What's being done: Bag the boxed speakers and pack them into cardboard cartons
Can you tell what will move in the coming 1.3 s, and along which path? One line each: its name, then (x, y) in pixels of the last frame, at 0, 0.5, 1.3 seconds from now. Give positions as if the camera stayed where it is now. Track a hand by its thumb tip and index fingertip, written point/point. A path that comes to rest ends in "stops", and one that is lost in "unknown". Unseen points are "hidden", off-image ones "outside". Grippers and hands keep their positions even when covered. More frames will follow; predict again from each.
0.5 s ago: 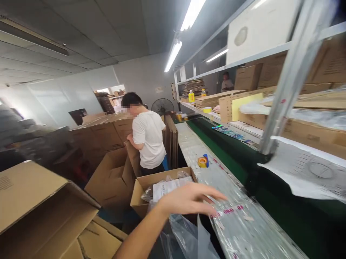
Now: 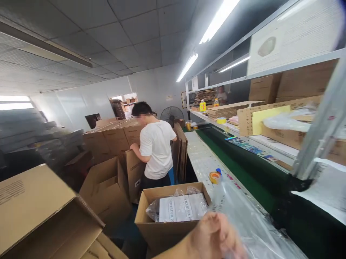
clear plastic bag: (249, 223) outside hidden
left hand: (216, 224)/(223, 248) (258, 223)/(242, 225) unknown

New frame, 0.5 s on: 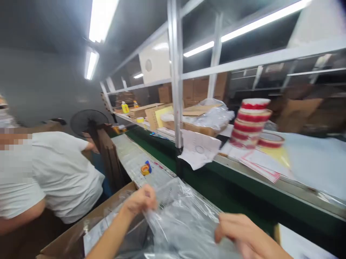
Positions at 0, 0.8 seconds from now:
clear plastic bag: (181, 223) outside
left hand: (149, 196)/(147, 203) (264, 256)/(247, 252)
right hand: (240, 251)/(221, 252) outside

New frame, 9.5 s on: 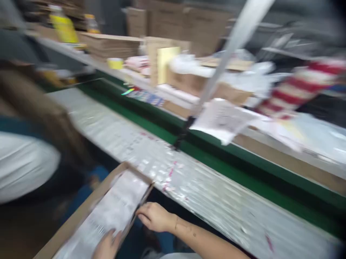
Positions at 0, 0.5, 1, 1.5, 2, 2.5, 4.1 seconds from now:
brown cardboard carton: (100, 219) hidden hidden hidden (139, 242) (118, 246) (83, 220)
bagged white speaker box: (97, 227) hidden hidden hidden (104, 239) (104, 239) (78, 224)
clear plastic bag: (76, 248) hidden hidden hidden outside outside outside
white speaker box: (76, 250) hidden hidden hidden outside outside outside

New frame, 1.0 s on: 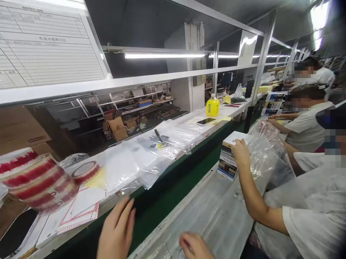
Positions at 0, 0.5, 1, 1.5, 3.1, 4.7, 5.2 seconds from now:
left hand: (132, 212)/(134, 196) (141, 196)/(139, 182) unknown
right hand: (184, 232)/(182, 240) (163, 169)/(159, 163) unknown

